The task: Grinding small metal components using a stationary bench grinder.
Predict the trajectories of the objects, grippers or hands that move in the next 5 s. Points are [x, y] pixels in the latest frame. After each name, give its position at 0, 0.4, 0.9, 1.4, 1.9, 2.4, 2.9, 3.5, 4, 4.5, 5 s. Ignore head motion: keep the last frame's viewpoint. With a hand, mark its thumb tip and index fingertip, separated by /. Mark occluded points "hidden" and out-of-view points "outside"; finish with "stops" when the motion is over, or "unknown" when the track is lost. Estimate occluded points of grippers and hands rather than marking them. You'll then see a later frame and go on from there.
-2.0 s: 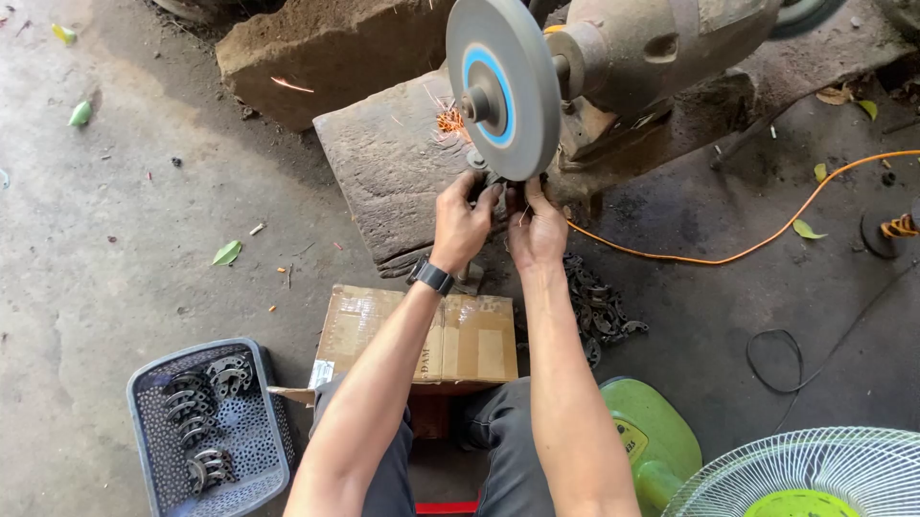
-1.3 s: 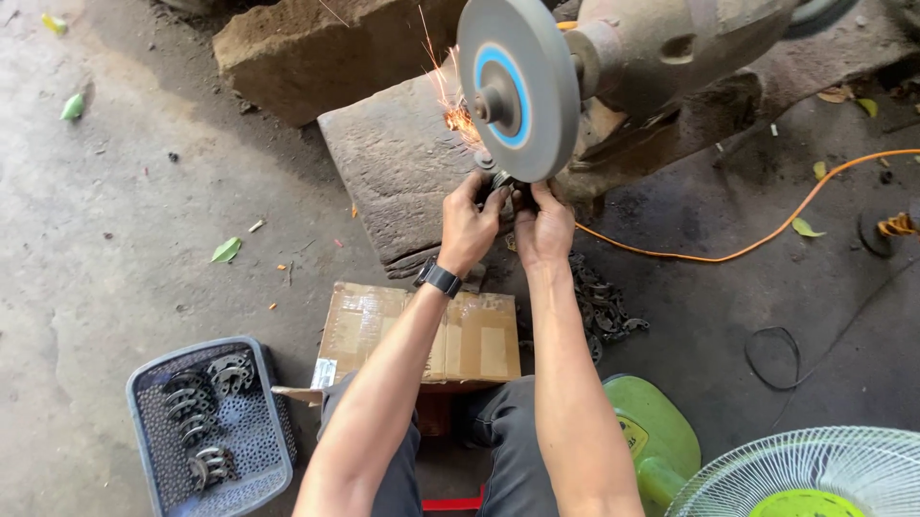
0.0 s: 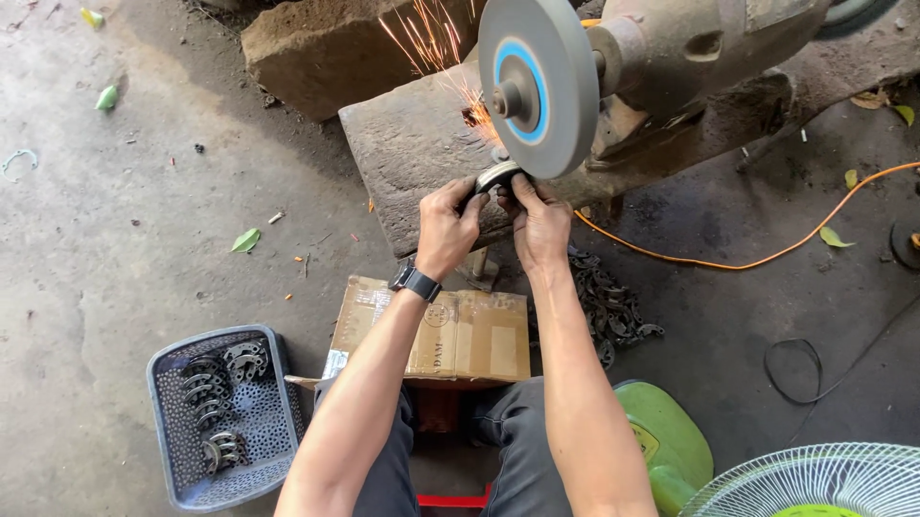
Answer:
curved metal clutch shoe: [496, 177] [489, 176] [501, 184] [487, 178] [492, 177] [478, 181] [484, 177] [486, 179] [511, 185] stops
left hand: [480, 196]/[479, 177] [479, 194]/[475, 177] [488, 201]/[490, 184] [476, 198]/[475, 179] [482, 192]/[481, 174] [456, 200]/[453, 179] [465, 196]/[463, 173] [472, 193]/[469, 173] [506, 199]/[502, 185] [512, 195]/[509, 176] [513, 192]/[509, 169]
right hand: [519, 178]/[516, 170] [516, 178]/[514, 169] [531, 181]/[529, 173] [517, 178]/[515, 171] [527, 179]/[522, 172] [499, 184]/[493, 180] [506, 181]/[502, 175] [514, 183]/[510, 177] [544, 175]/[539, 167] [548, 171]/[543, 167] [550, 171]/[545, 166]

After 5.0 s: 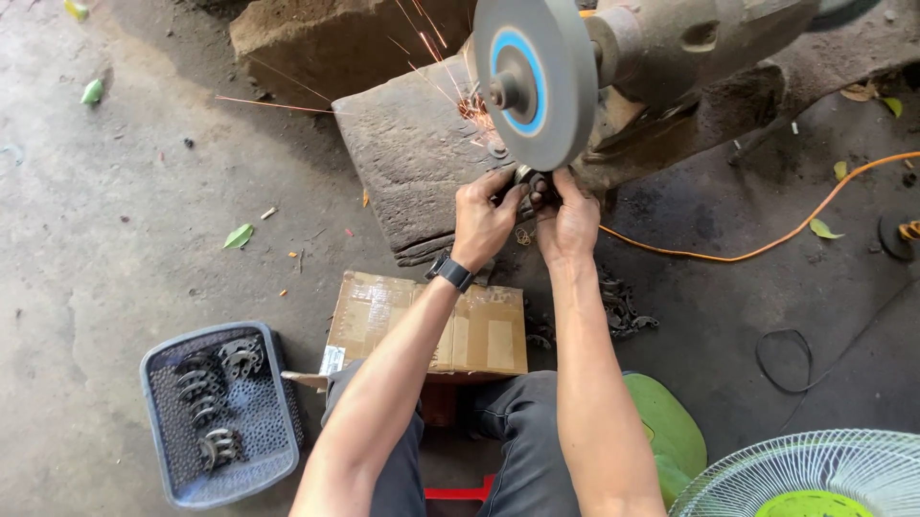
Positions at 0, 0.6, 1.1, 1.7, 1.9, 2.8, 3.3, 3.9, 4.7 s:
curved metal clutch shoe: [526, 177] [528, 172] [531, 179] [512, 177] [527, 181] [507, 178] [519, 183] [507, 180] [490, 163]
left hand: [522, 186]/[518, 162] [515, 182]/[508, 168] [528, 180]/[519, 167] [501, 192]/[496, 176] [525, 186]/[520, 172] [495, 193]/[491, 178] [512, 197]/[509, 183] [487, 200]/[482, 180] [476, 177]/[471, 162]
right hand: [561, 165]/[555, 159] [561, 173]/[553, 165] [567, 171]/[561, 158] [542, 176]/[535, 171] [566, 171]/[560, 162] [536, 181]/[534, 173] [549, 176]/[545, 167] [525, 183]/[521, 175] [512, 168]/[505, 161]

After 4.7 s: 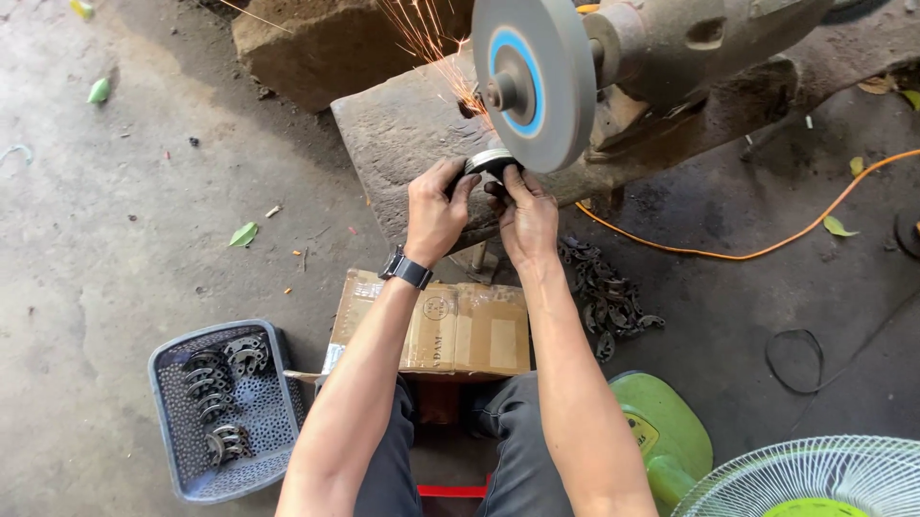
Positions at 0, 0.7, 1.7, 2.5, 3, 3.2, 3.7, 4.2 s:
curved metal clutch shoe: [490, 162] [479, 172] [482, 165] [518, 181] [520, 173] [504, 165] [495, 167] [513, 166]
left hand: [475, 177]/[470, 162] [454, 188]/[455, 166] [464, 184]/[462, 167] [499, 181]/[498, 182] [502, 175]/[502, 168] [493, 179]/[494, 182] [474, 189]/[470, 168] [489, 175]/[494, 149]
right hand: [512, 168]/[505, 160] [496, 180]/[490, 170] [502, 175]/[499, 168] [535, 190]/[528, 187] [539, 177]/[534, 174] [528, 166]/[525, 162] [516, 174]/[510, 164] [537, 174]/[529, 166]

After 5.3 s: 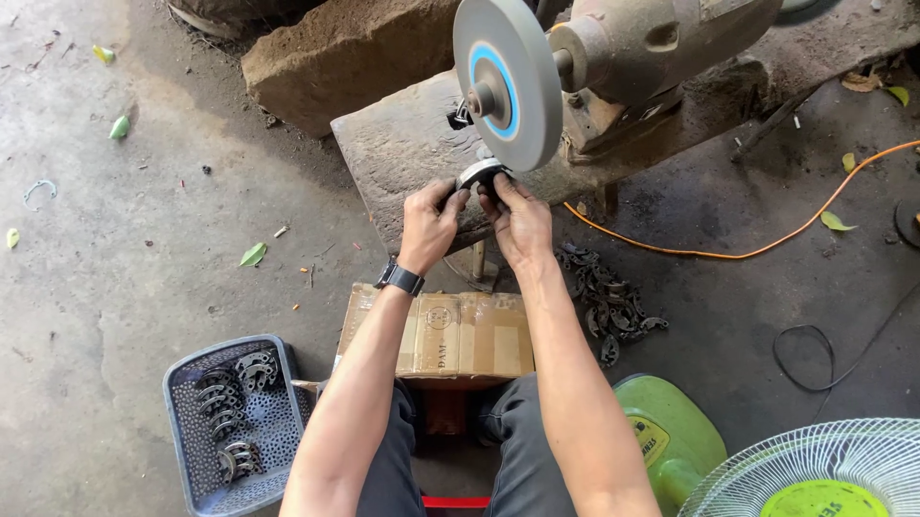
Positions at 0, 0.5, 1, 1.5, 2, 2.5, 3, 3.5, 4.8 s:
curved metal clutch shoe: [480, 172] [474, 164] [462, 170] [517, 184] [519, 182] [483, 189] [398, 333] [340, 463] [288, 411]
left hand: [464, 193]/[462, 186] [456, 180]/[455, 170] [439, 184]/[434, 167] [508, 199]/[505, 188] [510, 185]/[509, 171] [469, 214]/[461, 196] [399, 381]/[392, 356] [370, 513]/[350, 474] [303, 406]/[298, 407]
right hand: [501, 178]/[496, 174] [493, 175]/[488, 170] [480, 179]/[474, 174] [547, 176]/[540, 169] [552, 171]/[542, 169] [504, 184]/[496, 181] [403, 313]/[387, 313] [338, 437]/[324, 429] [122, 394]/[114, 378]

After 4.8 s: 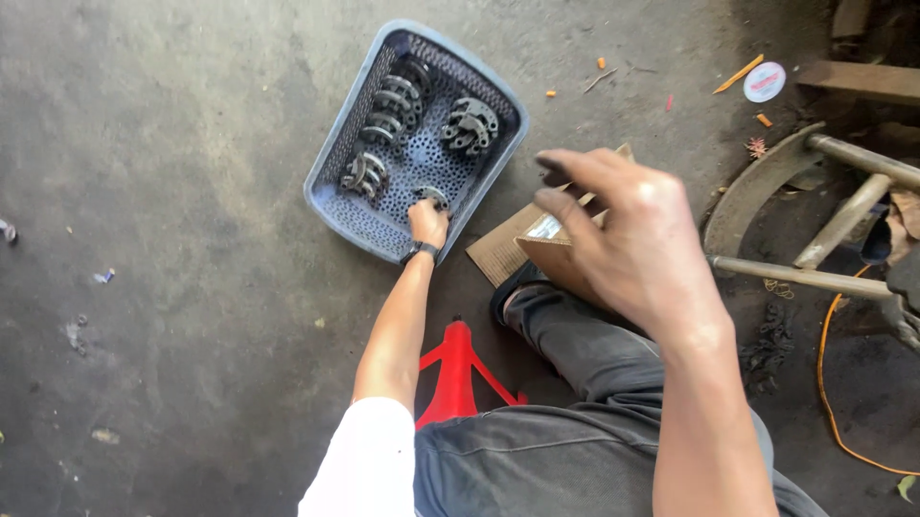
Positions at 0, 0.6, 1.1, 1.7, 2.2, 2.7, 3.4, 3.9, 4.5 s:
curved metal clutch shoe: [430, 197] [454, 181] [427, 206] [447, 161] [452, 157] hidden hidden hidden [422, 125]
curved metal clutch shoe: hidden hidden hidden hidden hidden hidden [735, 400] [725, 342] [836, 368]
left hand: [448, 209]/[441, 202] [465, 180]/[457, 175] [450, 212]/[433, 210] [472, 182]/[458, 177] [475, 180]/[460, 178] [797, 272]/[805, 247] outside [916, 471]/outside outside
right hand: [539, 198]/[543, 156] [626, 180]/[633, 147] [594, 194]/[604, 162] [605, 204]/[609, 173] [609, 202]/[615, 171] [855, 318]/[870, 304] [743, 415]/[737, 414] [711, 340]/[720, 344] [859, 366]/[844, 359]

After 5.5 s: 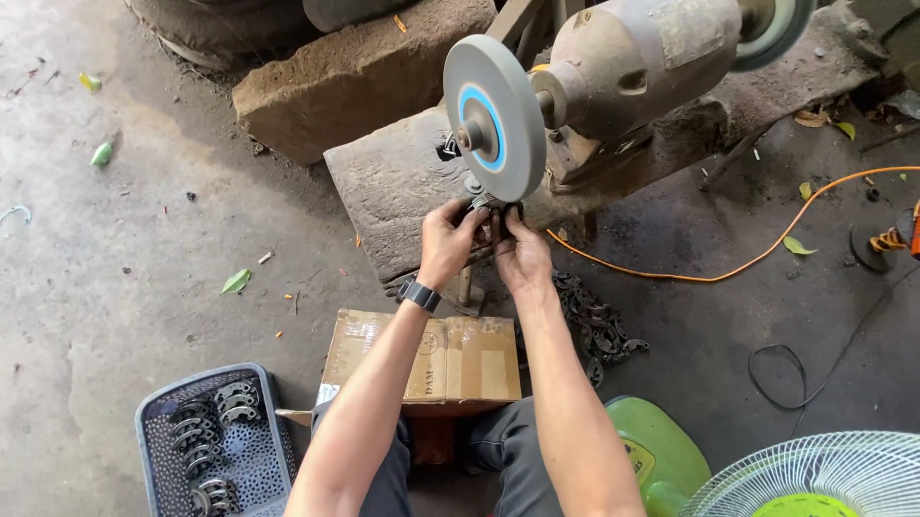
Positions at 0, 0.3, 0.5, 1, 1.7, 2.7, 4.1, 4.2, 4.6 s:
curved metal clutch shoe: [489, 205] [484, 194] [485, 192] [487, 196] [482, 190] [475, 200] [473, 188] [480, 192] [488, 190]
left hand: [482, 213]/[482, 200] [473, 198]/[474, 182] [475, 195]/[475, 182] [480, 192]/[480, 185] [473, 199]/[470, 188] [469, 212]/[466, 201] [456, 205]/[452, 193] [465, 208]/[459, 197] [478, 211]/[476, 198]
right hand: [515, 211]/[509, 203] [510, 202]/[504, 191] [510, 200]/[505, 189] [514, 196]/[503, 190] [507, 193]/[506, 182] [502, 194]/[499, 182] [491, 187]/[486, 176] [497, 191]/[492, 181] [506, 184]/[501, 171]

